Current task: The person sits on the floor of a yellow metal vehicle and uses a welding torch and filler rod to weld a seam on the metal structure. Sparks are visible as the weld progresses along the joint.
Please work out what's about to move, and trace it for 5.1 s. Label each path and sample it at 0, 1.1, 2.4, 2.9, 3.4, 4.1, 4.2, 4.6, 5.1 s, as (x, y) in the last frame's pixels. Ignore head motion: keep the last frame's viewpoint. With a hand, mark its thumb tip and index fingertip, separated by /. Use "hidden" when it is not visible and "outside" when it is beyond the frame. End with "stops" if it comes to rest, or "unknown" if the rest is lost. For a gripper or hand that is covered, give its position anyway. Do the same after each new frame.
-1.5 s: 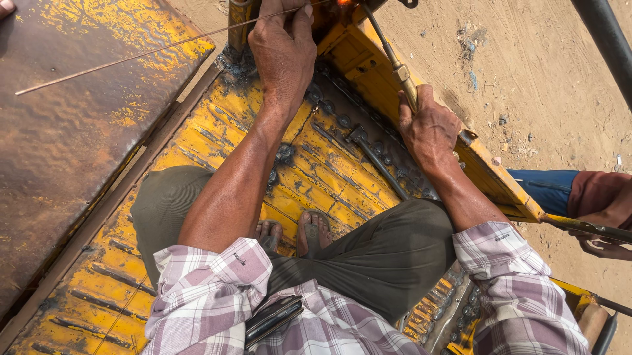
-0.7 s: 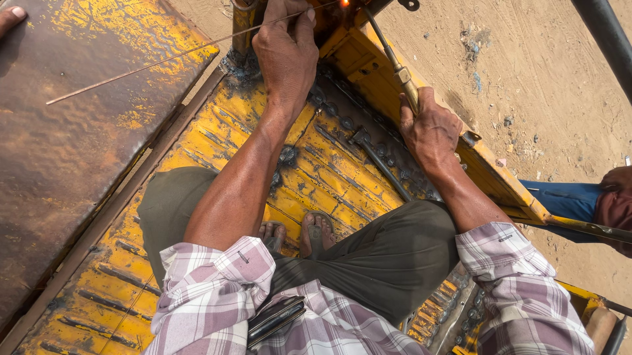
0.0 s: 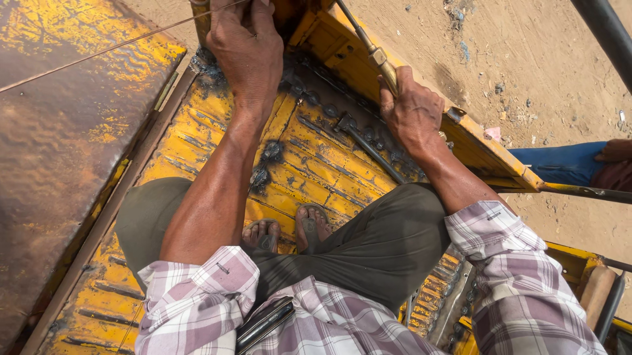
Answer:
thin copper filler rod: (148, 35) (142, 35) (150, 40) (156, 42) (154, 41) (162, 44) (159, 45) (158, 44) (166, 47)

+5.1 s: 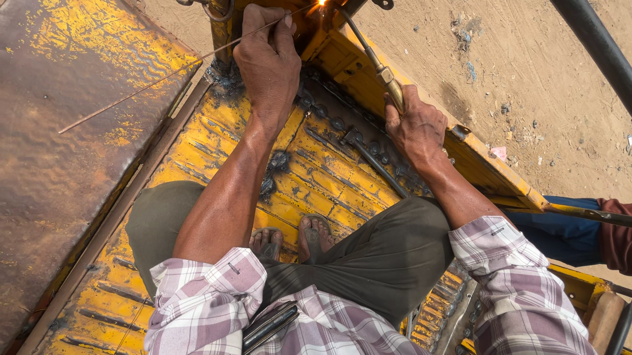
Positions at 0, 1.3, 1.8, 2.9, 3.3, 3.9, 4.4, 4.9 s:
thin copper filler rod: (188, 65) (194, 70) (197, 71) (200, 75) stops

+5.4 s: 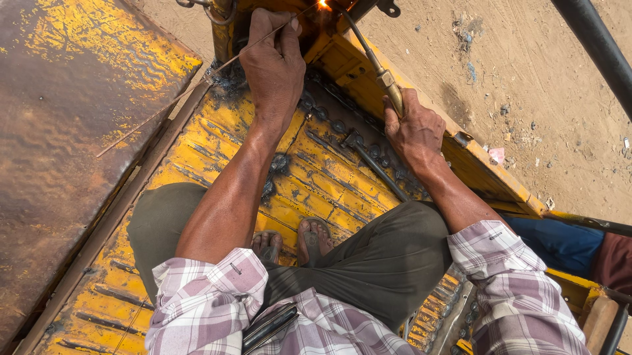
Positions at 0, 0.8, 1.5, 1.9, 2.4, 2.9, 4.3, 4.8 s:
thin copper filler rod: (206, 77) (211, 79) (213, 82) (210, 81) (202, 73) (205, 72) (181, 18) (181, 13)
left hand: (292, 23)/(292, 22) (294, 25)/(293, 25) (293, 27)/(293, 27) (294, 26)/(292, 25) (291, 25)/(288, 23) (289, 23)/(287, 22) (270, 10)/(266, 5) (267, 8)/(265, 1)

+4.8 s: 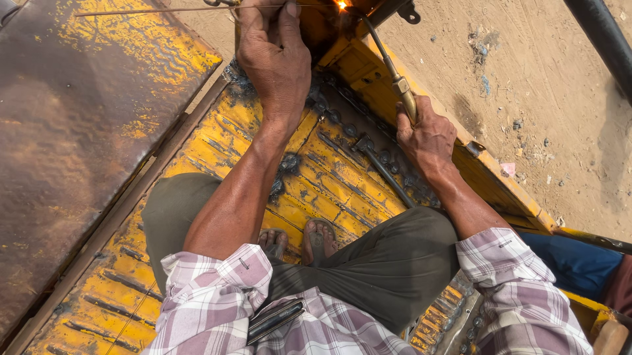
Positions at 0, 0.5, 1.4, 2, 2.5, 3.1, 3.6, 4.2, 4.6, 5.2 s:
thin copper filler rod: (205, 9) (206, 13) (203, 12) (203, 20) (203, 19) (205, 24) (202, 24) (201, 24) (207, 23) (162, 29)
left hand: (289, 7)/(288, 0) (289, 10)/(287, 4) (288, 5)/(286, 0) (288, 10)/(287, 4) (285, 10)/(284, 7) (288, 10)/(284, 6) (287, 11)/(284, 6) (287, 10)/(284, 8) (286, 11)/(283, 8) outside

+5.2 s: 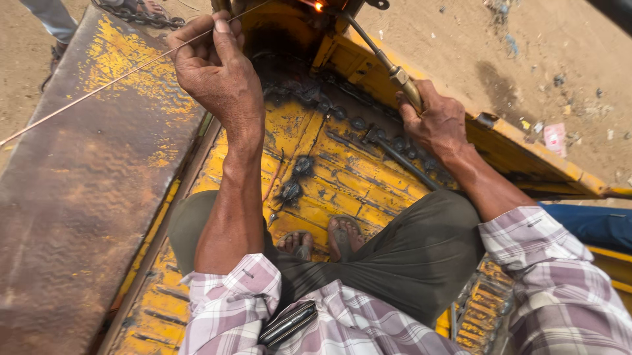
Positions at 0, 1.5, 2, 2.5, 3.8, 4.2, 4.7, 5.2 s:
brass gas welding torch: (399, 76) (337, 168) (352, 178) (397, 217) (473, 194) (495, 208) (473, 205) (474, 208)
thin copper filler rod: (133, 71) hidden hidden (295, 61) (462, 132) (432, 161) (417, 92) (407, 102)
right hand: (398, 99)/(410, 87) (348, 189)/(353, 184) (376, 213)/(381, 211) (414, 240)/(421, 242) (460, 206)/(464, 216) (478, 214)/(473, 222) (458, 222)/(464, 237) (463, 220)/(463, 233)

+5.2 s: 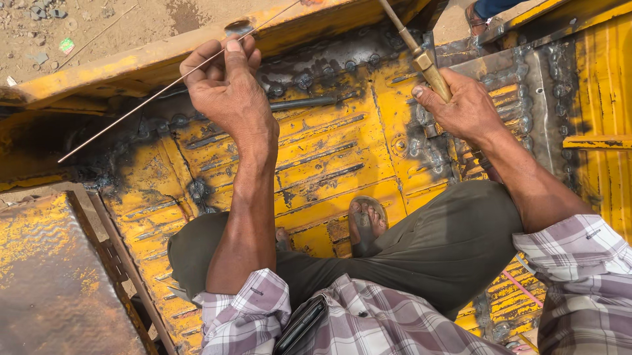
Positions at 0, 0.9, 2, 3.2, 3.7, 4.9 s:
brass gas welding torch: (422, 61) (415, 65) (415, 70) (410, 68) stops
right hand: (415, 91)/(435, 100) (410, 104)/(436, 112) (410, 98)/(424, 111) (405, 95)/(411, 108) stops

